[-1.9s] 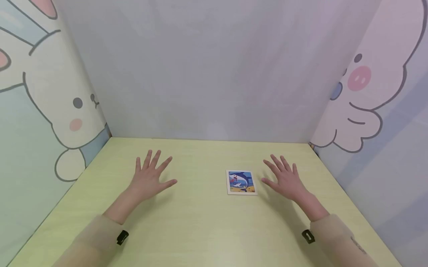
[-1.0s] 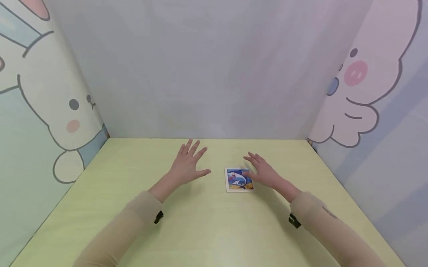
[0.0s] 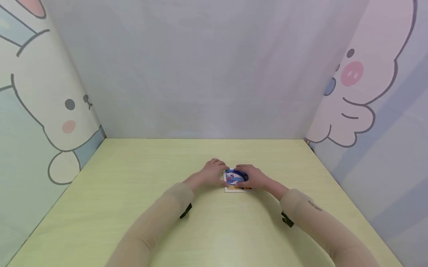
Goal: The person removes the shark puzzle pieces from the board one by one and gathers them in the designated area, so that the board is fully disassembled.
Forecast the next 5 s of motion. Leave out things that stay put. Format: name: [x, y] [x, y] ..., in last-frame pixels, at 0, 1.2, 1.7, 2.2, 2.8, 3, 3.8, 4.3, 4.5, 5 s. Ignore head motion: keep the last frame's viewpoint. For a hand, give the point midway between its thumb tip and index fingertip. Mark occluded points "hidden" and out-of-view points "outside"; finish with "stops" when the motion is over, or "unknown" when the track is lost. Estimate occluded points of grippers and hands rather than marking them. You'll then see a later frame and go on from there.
blue and white corner puzzle piece: [229, 173] [229, 173] [229, 171] [228, 171] [214, 164] [207, 163] [185, 163] [182, 165] stops
left hand: [230, 178] [230, 178] [230, 174] [227, 169] [212, 163] [205, 161] [181, 162] [179, 164] [178, 163] [188, 160]

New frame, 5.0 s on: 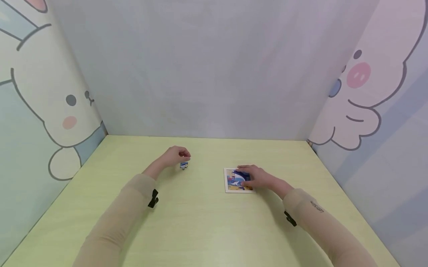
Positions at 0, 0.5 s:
left hand: [188, 159] [202, 159]

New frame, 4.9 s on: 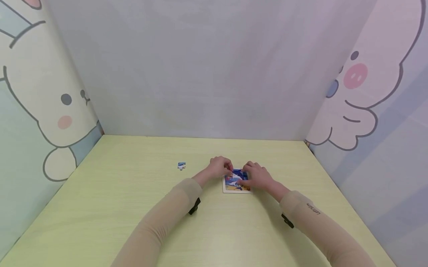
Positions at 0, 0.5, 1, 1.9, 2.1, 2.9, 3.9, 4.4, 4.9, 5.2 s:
dark blue edge puzzle piece: [237, 173] [237, 172] [239, 172] [229, 168] [223, 165] [198, 162] [197, 166] stops
left hand: [233, 173] [232, 173] [236, 172] [228, 167] [221, 165] [195, 162] [195, 164] [207, 161] [225, 164] [234, 169]

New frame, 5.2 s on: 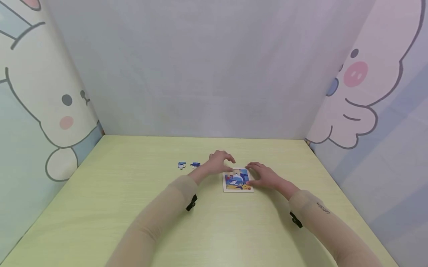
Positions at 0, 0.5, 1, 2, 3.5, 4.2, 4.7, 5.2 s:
light blue corner puzzle piece: [243, 172] [243, 172] [243, 172] [244, 171] [234, 166] [213, 164] stops
left hand: [235, 168] [241, 176] [242, 178] [243, 171] [233, 164] [211, 162] stops

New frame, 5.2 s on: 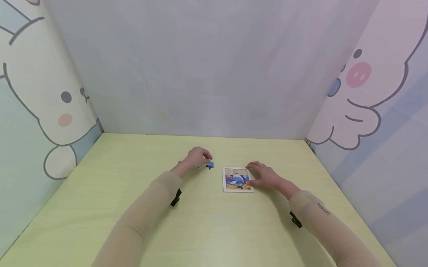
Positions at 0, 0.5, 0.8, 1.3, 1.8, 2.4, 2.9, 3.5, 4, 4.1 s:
blue and red shark-mouth puzzle piece: [229, 179] [229, 179] [229, 179] [229, 179] [230, 179] [230, 179] [231, 178] [231, 177] [225, 173] [223, 173]
left hand: [211, 162] [220, 168] [226, 172] [230, 181] [230, 182] [230, 182] [229, 181] [229, 176] [222, 173] [221, 173]

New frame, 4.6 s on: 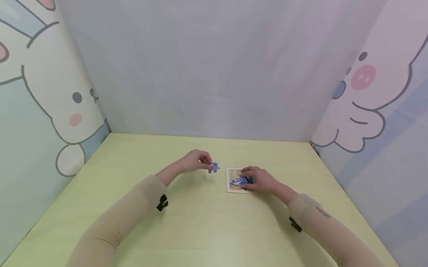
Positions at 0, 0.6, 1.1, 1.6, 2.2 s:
blue and red shark-mouth puzzle piece: [213, 168] [191, 168] [184, 173] stops
left hand: [211, 168] [187, 168] [180, 173] [181, 173] [194, 168]

